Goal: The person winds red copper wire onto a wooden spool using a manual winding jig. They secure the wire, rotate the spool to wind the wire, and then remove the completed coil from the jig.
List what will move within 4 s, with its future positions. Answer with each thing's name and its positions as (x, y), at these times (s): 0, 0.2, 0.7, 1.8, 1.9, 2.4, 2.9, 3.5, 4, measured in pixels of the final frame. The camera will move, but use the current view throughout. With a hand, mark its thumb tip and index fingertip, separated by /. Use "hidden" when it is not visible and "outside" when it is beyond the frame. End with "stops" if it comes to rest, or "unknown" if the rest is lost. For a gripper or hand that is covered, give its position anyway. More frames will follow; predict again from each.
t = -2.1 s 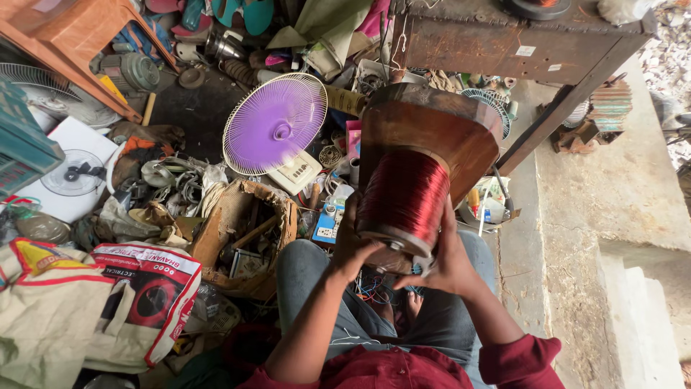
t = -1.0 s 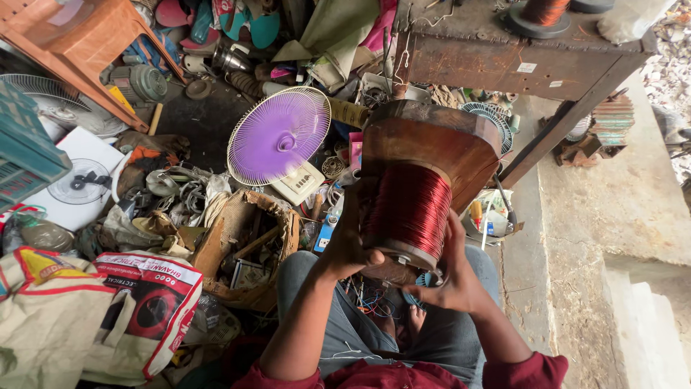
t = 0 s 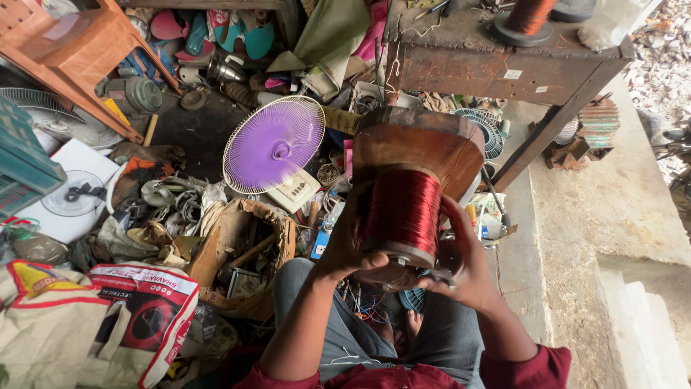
red copper wire coil: (402, 215) (406, 212) (404, 216) (408, 208) (408, 205) (409, 204) (421, 208) (409, 213) (411, 214)
wooden winding jig: (417, 160) (419, 157) (420, 160) (420, 154) (418, 152) (422, 149) (432, 147) (420, 143) (425, 145)
metal wrench: (443, 276) (454, 265) (458, 262) (446, 271) (447, 268) (461, 262) (479, 254) hidden hidden
left hand: (381, 262)/(376, 177) (392, 261)/(381, 176) (387, 268)/(380, 177) (401, 245)/(383, 210) (400, 243)/(377, 208) (400, 254)/(381, 187) (414, 257)/(390, 176) (400, 248)/(378, 187) (400, 246)/(378, 204)
right hand: (419, 286)/(443, 196) (421, 272)/(447, 192) (422, 275)/(444, 200) (407, 287)/(434, 214) (407, 285)/(433, 217) (412, 280)/(445, 207) (429, 264)/(457, 198) (417, 273)/(442, 208) (418, 270)/(433, 216)

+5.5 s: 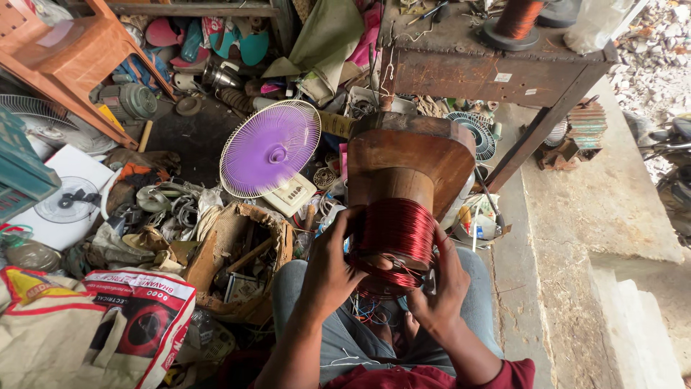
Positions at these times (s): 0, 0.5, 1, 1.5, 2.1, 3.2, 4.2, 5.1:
red copper wire coil: (395, 238) (391, 242) (391, 250) (391, 255) (394, 260) (374, 265) (376, 262) (368, 283)
wooden winding jig: (408, 166) (408, 167) (405, 168) (404, 167) (395, 173) (388, 185) (410, 168) (394, 179)
metal wrench: hidden hidden hidden hidden (529, 132) (487, 109) hidden (482, 152)
left hand: (394, 262)/(367, 209) (393, 270)/(369, 199) (384, 260)/(363, 230) (379, 252)/(358, 242) (390, 264)/(352, 219) (359, 249)/(355, 236) (371, 251)/(365, 203) (363, 261)/(375, 230)
right hand: (406, 269)/(435, 222) (413, 261)/(439, 224) (411, 269)/(432, 234) (413, 298)/(429, 239) (410, 158)/(440, 105) (350, 163)/(387, 115) (397, 270)/(429, 254) (389, 164)/(426, 126)

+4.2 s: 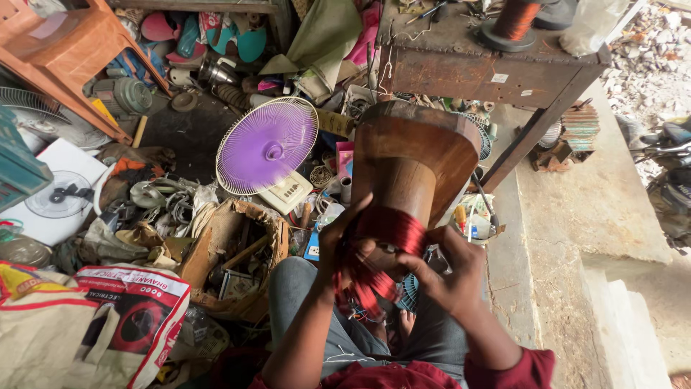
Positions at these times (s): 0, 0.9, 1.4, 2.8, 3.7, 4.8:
red copper wire coil: (378, 254) (371, 274) (372, 274) (347, 289) (305, 274) (336, 195)
wooden winding jig: (412, 162) (396, 172) (401, 165) (401, 165) (379, 146) (395, 125)
metal wrench: hidden (483, 147) (450, 255) hidden (424, 38) hidden
left hand: (374, 243)/(367, 196) (367, 252)/(378, 223) (383, 261)/(382, 222) (349, 248)/(348, 229) (301, 231)/(294, 219) (318, 176)/(332, 166)
right hand: (399, 262)/(430, 247) (392, 157)/(429, 120) (416, 298)/(442, 214) (468, 129)/(485, 82) (399, 57)/(407, 30) (433, 19)/outside

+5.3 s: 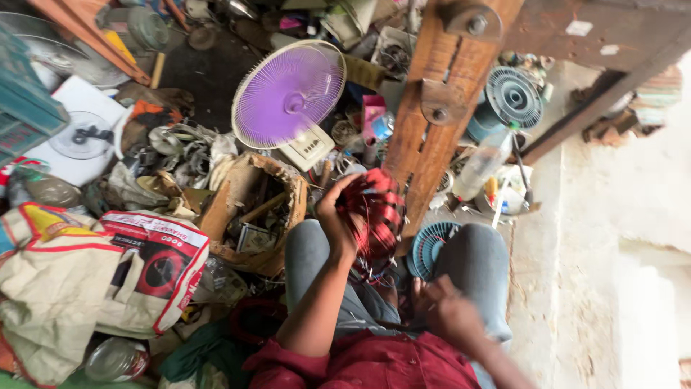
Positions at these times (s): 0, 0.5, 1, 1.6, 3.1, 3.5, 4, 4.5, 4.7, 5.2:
red copper wire coil: (371, 216) (417, 238) (411, 237) (427, 250) (445, 253) (464, 254) (531, 287) (527, 293) (526, 297) (517, 304)
metal wrench: hidden hidden (520, 333) (534, 354) stops
left hand: (343, 183)/(353, 175) (396, 204)/(405, 191) (382, 211)/(396, 198) (436, 251)/(434, 230) (399, 286)/(430, 248) (420, 303)/(427, 272) (421, 269)/(418, 245) (341, 201)/(317, 186) (284, 205)/(295, 188) (400, 239)/(398, 223)
right hand: (433, 305)/(426, 280) (473, 303)/(471, 297) (464, 329)/(474, 289) (447, 255)/(447, 209) (477, 223)/(483, 223) (513, 202)/(507, 204) (579, 214)/(542, 228) (549, 224)/(530, 237) (543, 234)/(527, 244) (518, 246)/(501, 235)

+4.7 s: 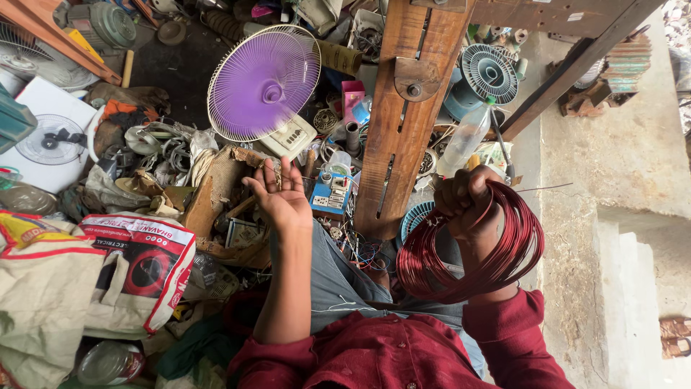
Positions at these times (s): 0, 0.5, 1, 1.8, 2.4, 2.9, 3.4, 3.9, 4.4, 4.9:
red copper wire coil: (471, 242) (459, 246) (442, 261) (452, 261) (518, 245) (510, 239) (502, 238) (497, 231) stops
left hand: (246, 178)/(259, 163) (364, 206)/(363, 191) (380, 222)/(384, 204) (442, 229)/(452, 219) (416, 243)/(427, 232) (408, 248)/(419, 236) (404, 247)/(416, 236) (403, 242)/(411, 230) (415, 231)/(426, 216) (422, 227)/(426, 214)
right hand: (482, 180)/(472, 193) (458, 192)/(444, 184) (417, 232)/(408, 214) (441, 220)/(443, 211) (577, 182)/(538, 192) (564, 167)/(525, 180) (550, 164)/(510, 183) (540, 161)/(502, 180) (532, 161)/(494, 181) (539, 162)/(501, 179)

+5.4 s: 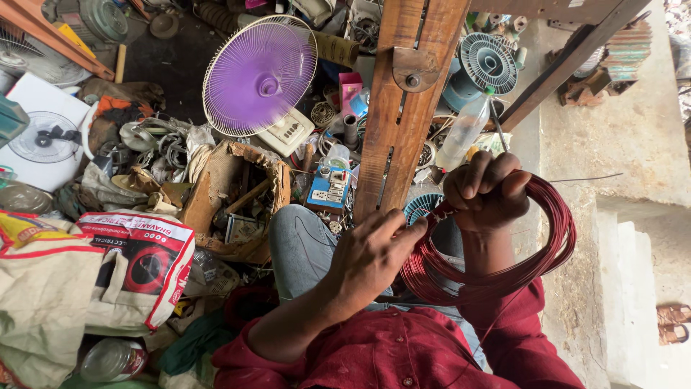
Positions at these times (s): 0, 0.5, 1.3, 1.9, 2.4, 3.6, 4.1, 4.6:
red copper wire coil: (488, 238) (488, 242) (479, 238) (467, 235) (447, 253) (453, 223) (457, 207) (444, 221)
left hand: (411, 240)/(421, 221) (422, 235)/(411, 229) (413, 234)/(406, 235) (425, 209)/(420, 198) (438, 163)/(431, 163) (387, 185)/(397, 189) (372, 207)/(400, 210) (391, 196)/(394, 184)
right hand: (531, 173)/(492, 189) (535, 167)/(493, 187) (516, 154)/(478, 180) (485, 164)/(462, 191) (440, 195)/(419, 171) (465, 150)/(444, 170) (485, 129)/(460, 149) (452, 144)/(437, 167)

